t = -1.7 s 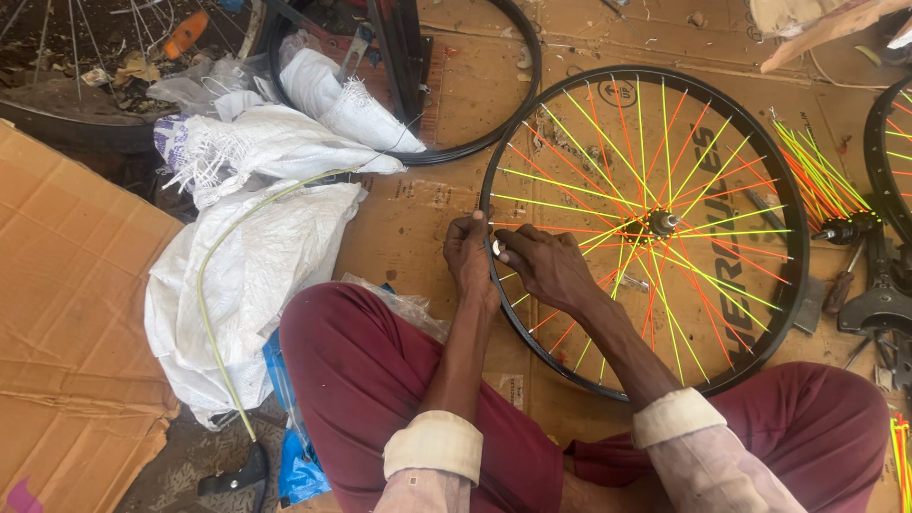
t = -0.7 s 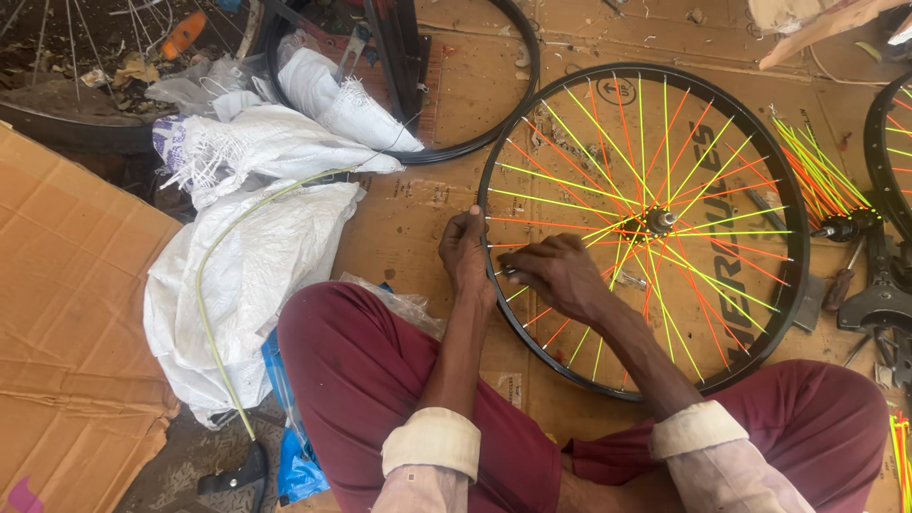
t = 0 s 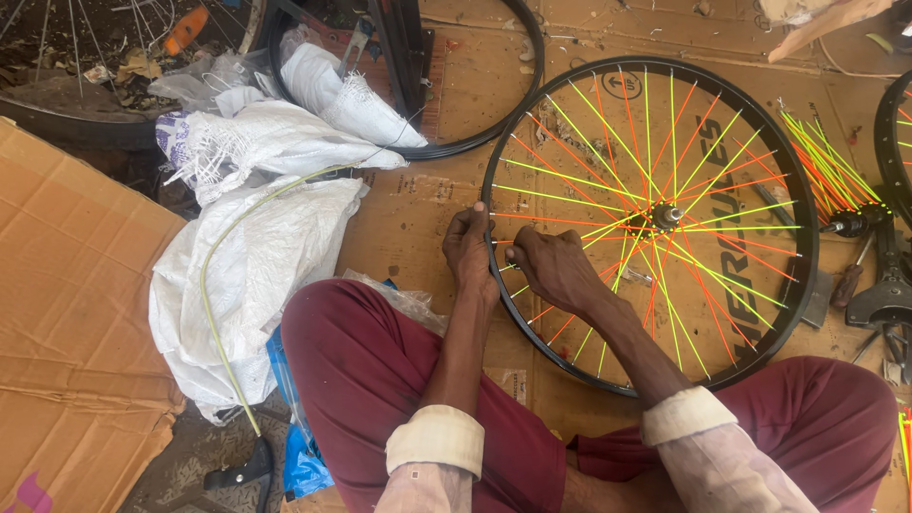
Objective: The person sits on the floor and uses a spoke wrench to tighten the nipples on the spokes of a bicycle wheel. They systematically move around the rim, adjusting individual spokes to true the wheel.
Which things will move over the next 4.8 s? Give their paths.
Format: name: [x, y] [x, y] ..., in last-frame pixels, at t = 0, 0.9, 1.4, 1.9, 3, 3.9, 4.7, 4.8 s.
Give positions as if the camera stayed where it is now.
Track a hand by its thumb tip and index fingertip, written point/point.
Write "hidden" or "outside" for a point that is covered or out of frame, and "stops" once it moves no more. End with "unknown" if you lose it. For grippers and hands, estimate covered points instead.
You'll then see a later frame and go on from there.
small round silver spoke wrench: [510, 256] [519, 287] [506, 211] [509, 237] [503, 239] [516, 235] [507, 242] [503, 226]
right hand: [511, 252]/[523, 253] [520, 285]/[517, 279] [508, 199]/[514, 196] [509, 247]/[505, 225] [505, 241]/[519, 232] [517, 255]/[523, 233] [509, 242]/[510, 238] [510, 228]/[513, 227]

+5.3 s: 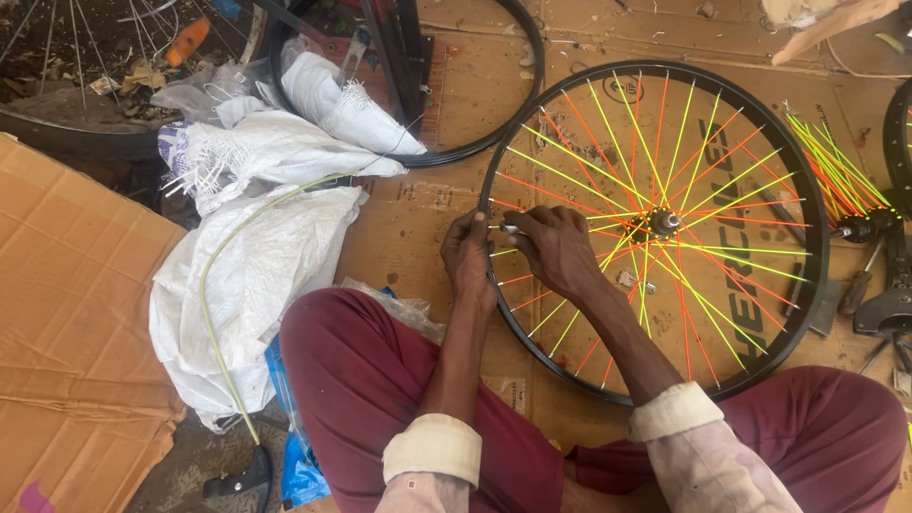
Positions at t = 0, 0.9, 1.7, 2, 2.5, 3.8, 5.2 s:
small round silver spoke wrench: [510, 228] [505, 227] [520, 238] [509, 240] [502, 246] [515, 274] [510, 188]
right hand: [512, 241]/[507, 216] [502, 236]/[519, 218] [521, 256]/[520, 226] [513, 256]/[506, 228] [501, 231]/[508, 236] [523, 286]/[512, 264] [507, 201]/[516, 187]

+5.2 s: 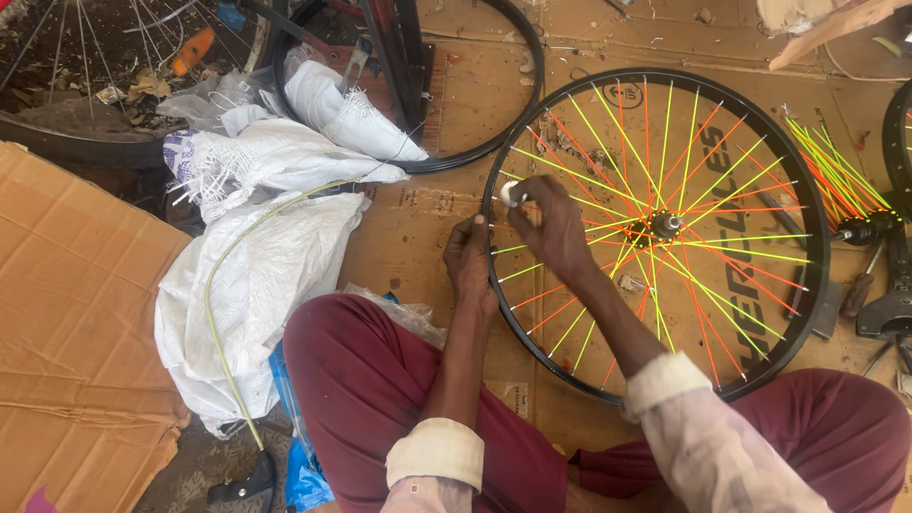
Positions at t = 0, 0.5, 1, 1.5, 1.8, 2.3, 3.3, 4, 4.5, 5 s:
small round silver spoke wrench: [512, 194] [500, 224] [499, 228] [512, 227] [519, 246] [502, 253] [506, 273] [520, 198] [510, 224] [503, 228]
right hand: [509, 206]/[517, 193] [501, 226]/[513, 221] [495, 240]/[510, 224] [506, 239]/[521, 225] [520, 258]/[516, 227] [506, 260]/[503, 238] [508, 262]/[516, 265] [518, 208]/[526, 199] [510, 236]/[509, 213] [507, 211]/[513, 222]

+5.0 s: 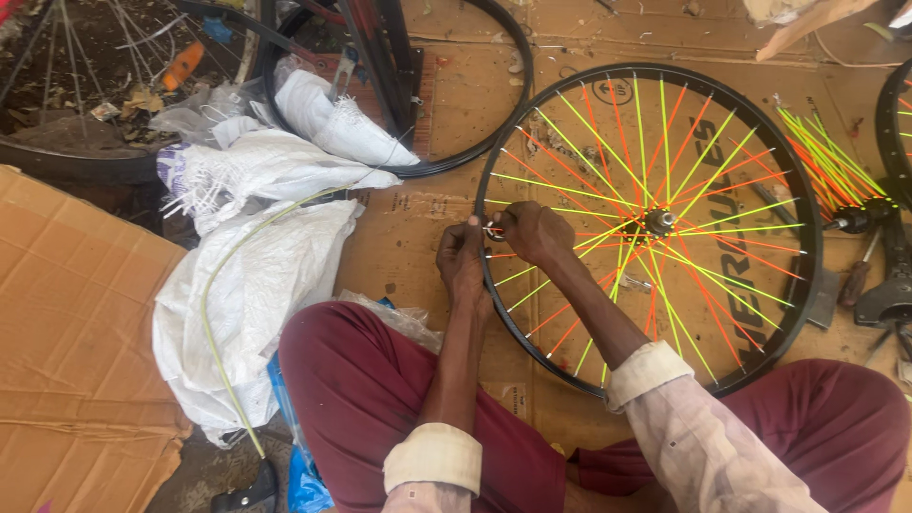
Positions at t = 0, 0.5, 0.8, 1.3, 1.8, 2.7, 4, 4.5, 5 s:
small round silver spoke wrench: [496, 229] [509, 255] [496, 252] [496, 256] [520, 266] [499, 187] [498, 224] [510, 255] [505, 253]
left hand: [473, 218]/[478, 230] [471, 217]/[476, 230] [473, 218]/[476, 234] [472, 217]/[477, 230] [473, 219]/[477, 231] [475, 214]/[481, 211] [475, 217]/[479, 228] stops
right hand: [499, 212]/[505, 223] [509, 265]/[508, 241] [497, 256]/[499, 243] [498, 240]/[507, 250] [523, 281]/[515, 257] [497, 188]/[508, 189] [505, 228]/[512, 220] [526, 270]/[515, 254] [504, 273]/[506, 240]

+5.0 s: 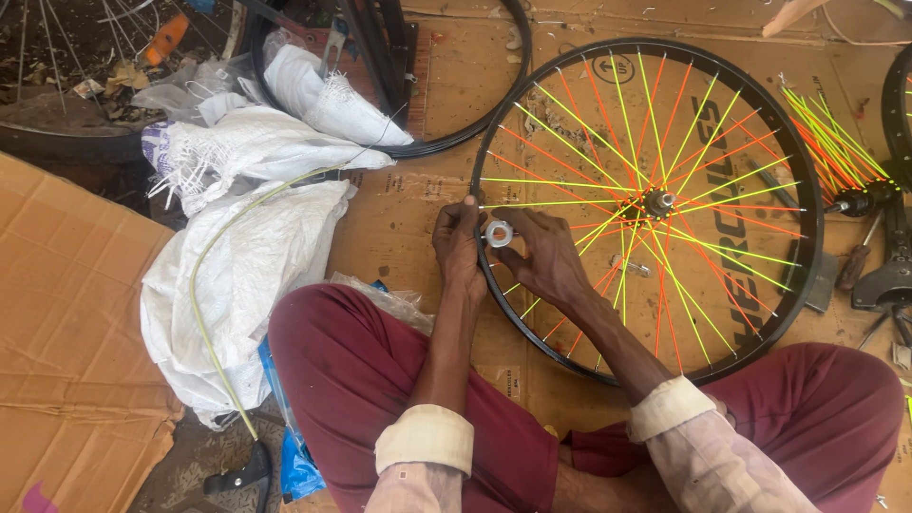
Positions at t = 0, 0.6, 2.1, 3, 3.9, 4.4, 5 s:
small round silver spoke wrench: [499, 234] [498, 233] [498, 210] [495, 175] [524, 186] [511, 218] [496, 240]
left hand: [469, 199]/[473, 207] [471, 198]/[476, 207] [474, 199]/[476, 191] [476, 198]/[479, 186] [477, 203]/[475, 203] [473, 198]/[479, 189] [476, 198]/[480, 182]
right hand: [497, 254]/[500, 220] [498, 253]/[493, 216] [494, 226]/[500, 197] [498, 164]/[503, 175] [518, 195]/[531, 188] [509, 232]/[508, 202] [499, 240]/[501, 233]

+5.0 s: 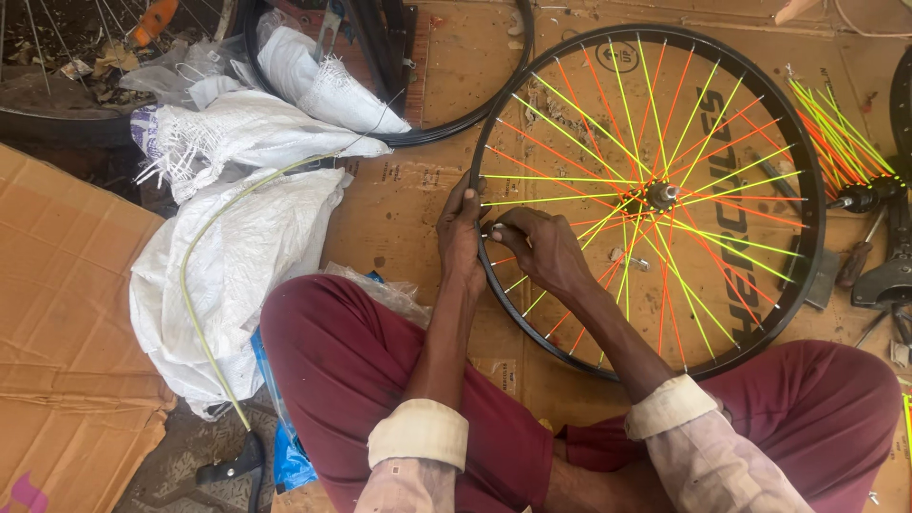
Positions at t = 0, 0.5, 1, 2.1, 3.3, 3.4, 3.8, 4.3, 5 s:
small round silver spoke wrench: [493, 231] [538, 200] [659, 225] [625, 224] [486, 228] [486, 227] [512, 171] [494, 173] [491, 174]
left hand: [473, 187]/[477, 171] [524, 207]/[485, 177] [559, 268]/[552, 231] [551, 239]/[531, 200] [468, 193]/[474, 178] [467, 193]/[474, 180] [469, 181]/[476, 167] stops
right hand: [496, 232]/[498, 224] [536, 211]/[543, 208] [652, 233]/[662, 236] [609, 237]/[628, 228] [488, 217]/[499, 231] [495, 214]/[506, 223] [515, 179]/[516, 157] [502, 179]/[496, 164] [492, 159]/[503, 166]

